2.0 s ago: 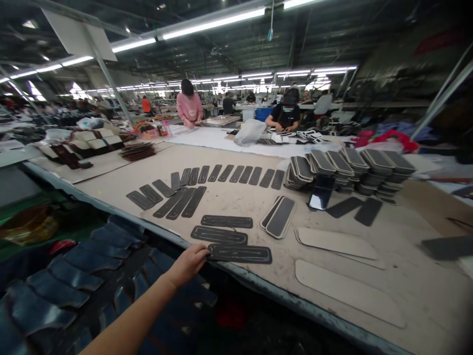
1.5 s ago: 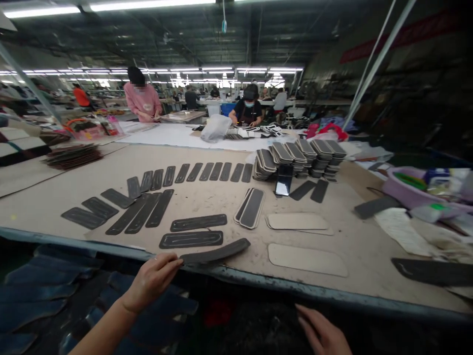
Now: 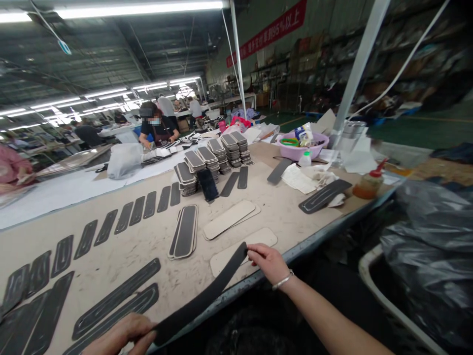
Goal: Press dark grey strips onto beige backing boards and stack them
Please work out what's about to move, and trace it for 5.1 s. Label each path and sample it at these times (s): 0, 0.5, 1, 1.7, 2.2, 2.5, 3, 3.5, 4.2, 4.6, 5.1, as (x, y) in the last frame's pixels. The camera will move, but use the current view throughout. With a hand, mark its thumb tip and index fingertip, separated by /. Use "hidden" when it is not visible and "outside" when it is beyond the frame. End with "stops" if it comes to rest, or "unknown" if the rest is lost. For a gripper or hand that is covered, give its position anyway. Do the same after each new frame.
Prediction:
dark grey strip: (205, 298) (235, 260) (243, 252) (244, 252) (243, 252) (244, 252) (245, 251) (243, 250) (244, 250) (245, 250) (237, 253)
beige backing board: (255, 246) (255, 246) (255, 246) (247, 257) (245, 257) (245, 257) (247, 255) (244, 254) (245, 254) (246, 253) (237, 255)
right hand: (249, 253)/(244, 250) (269, 239)/(268, 235) (272, 235)/(274, 234) (272, 235)/(275, 236) (274, 235)/(274, 235) (274, 236)/(274, 235) (273, 236)/(275, 235) (274, 235)/(273, 234) (274, 236)/(272, 235) (268, 234)/(267, 227) (241, 272)/(239, 245)

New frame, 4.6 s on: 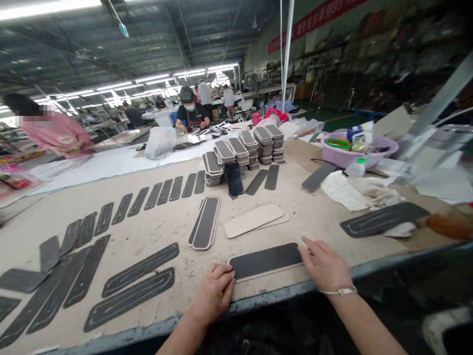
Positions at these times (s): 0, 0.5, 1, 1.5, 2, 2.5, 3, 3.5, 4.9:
dark grey strip: (265, 260) (256, 261) (259, 261) (262, 261) (263, 257) (212, 215) (208, 220) stops
dark grey strip: (132, 299) (132, 299) (132, 299) (132, 299) (132, 299) (132, 299) (132, 299) (132, 299) (105, 314)
beige backing board: (265, 262) (256, 263) (259, 263) (262, 263) (264, 260) (213, 217) (208, 222) stops
beige backing board: (253, 220) (253, 220) (253, 220) (253, 220) (253, 220) (253, 220) (253, 220) (253, 220) (260, 273)
left hand: (230, 280)/(237, 277) (231, 281)/(236, 277) (235, 280)/(238, 263) (243, 289)/(240, 258) (241, 273)/(240, 258) (200, 225)/(198, 230) (236, 238)/(234, 223) (232, 224)/(232, 228) (159, 285)/(160, 290)
right hand: (296, 250)/(294, 240) (259, 285)/(259, 253) (281, 264)/(283, 242) (281, 264)/(284, 243) (289, 253)/(293, 235) (289, 250)/(292, 232) (287, 254)/(284, 236) (289, 254)/(287, 236) (265, 280)/(260, 262)

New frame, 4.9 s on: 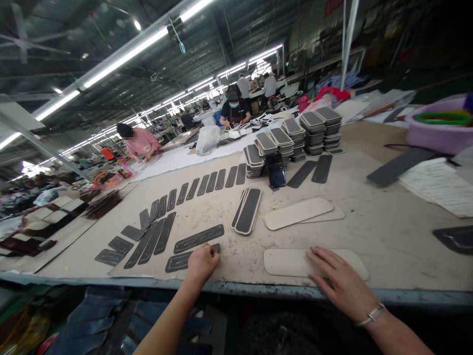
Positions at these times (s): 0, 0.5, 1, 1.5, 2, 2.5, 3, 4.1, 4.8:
dark grey strip: (181, 261) (267, 233) (355, 265) (344, 267) (319, 259) (309, 258) (317, 255) (315, 255) (322, 254)
beige backing board: (307, 263) (327, 274) (327, 274) (327, 274) (327, 274) (309, 259) (318, 257) (316, 257) (324, 255)
left hand: (212, 253)/(213, 257) (221, 235)/(220, 230) (244, 251)/(244, 241) (268, 262)/(261, 267) (268, 262)/(265, 271) (269, 263)/(265, 272) (270, 263)/(265, 272) (267, 255)/(264, 247) (269, 256)/(272, 251)
right hand: (313, 274)/(307, 255) (319, 264)/(301, 255) (351, 258)/(333, 255) (365, 258)/(364, 240) (363, 258)/(368, 242) (364, 260)/(363, 246) (368, 260)/(367, 243) (361, 257)/(361, 250) (362, 257)/(357, 252)

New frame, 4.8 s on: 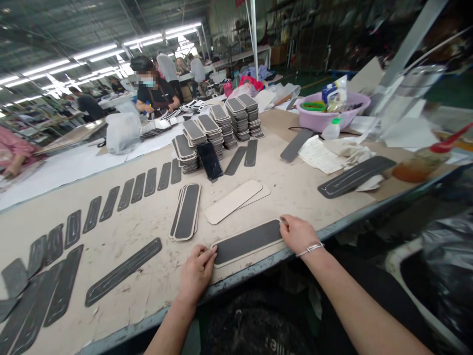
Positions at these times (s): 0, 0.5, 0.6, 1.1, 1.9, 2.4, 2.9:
beige backing board: (248, 244) (259, 239) (259, 239) (249, 246) stops
left hand: (213, 254)/(217, 247) (214, 255)/(217, 248) (214, 255)/(217, 247) (212, 253)/(213, 245) (212, 244)/(213, 238) (211, 242)/(213, 240) (228, 242)/(224, 233)
right hand: (283, 224)/(280, 221) (227, 279)/(224, 245) (226, 285)/(223, 250) (270, 233)/(270, 213) (267, 232)/(267, 227) stops

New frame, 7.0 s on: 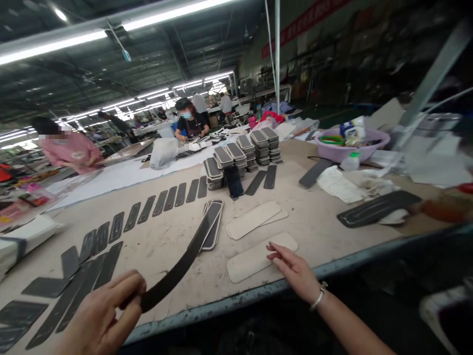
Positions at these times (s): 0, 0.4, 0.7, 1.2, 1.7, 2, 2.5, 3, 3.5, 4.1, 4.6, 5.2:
dark grey strip: (181, 266) (250, 299) (256, 272) (260, 256) stops
left hand: (139, 294)/(140, 304) (211, 305)/(209, 310) (221, 274)/(218, 283) (228, 260)/(225, 269) (232, 262)/(227, 272) (233, 262)/(229, 272) (233, 263)/(229, 270) (232, 264)/(229, 265) (235, 277)/(240, 275) (235, 279)/(241, 277) (246, 270)/(245, 249) (244, 270)/(240, 254)
right hand: (277, 259)/(270, 244) (283, 251)/(270, 246) (291, 247)/(286, 243) (289, 238)/(291, 240) (289, 237)/(292, 241) (291, 237)/(293, 241) (291, 237)/(293, 240) (291, 238)/(293, 240) (292, 236)/(294, 238) (265, 267)/(264, 243) (278, 254)/(279, 235) (281, 249)/(282, 233)

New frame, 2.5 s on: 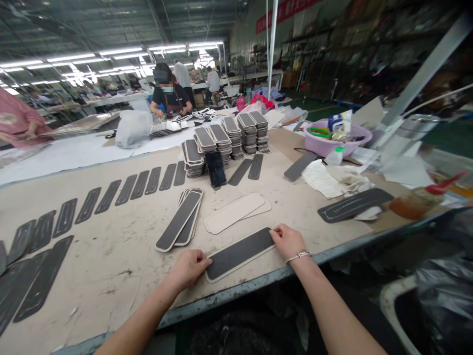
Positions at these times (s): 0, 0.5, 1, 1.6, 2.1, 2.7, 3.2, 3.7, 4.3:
dark grey strip: (239, 253) (241, 253) (239, 252) (235, 257) (239, 253) (239, 253) (227, 238) (191, 207) (189, 213)
beige backing board: (239, 255) (239, 255) (238, 253) (237, 258) (239, 256) (240, 256) (227, 240) (192, 209) (189, 215)
left hand: (209, 261)/(204, 269) (207, 262)/(204, 264) (209, 279)/(216, 275) (210, 280)/(217, 277) (223, 272)/(223, 247) (221, 269)/(218, 250) (200, 238)/(193, 243) (193, 229)/(188, 217) (220, 221)/(221, 222)
right hand: (273, 232)/(274, 235) (272, 233)/(274, 235) (274, 231)/(275, 233) (243, 266)/(244, 239) (259, 250)/(261, 230) (261, 245)/(264, 228) (267, 241)/(270, 224) stops

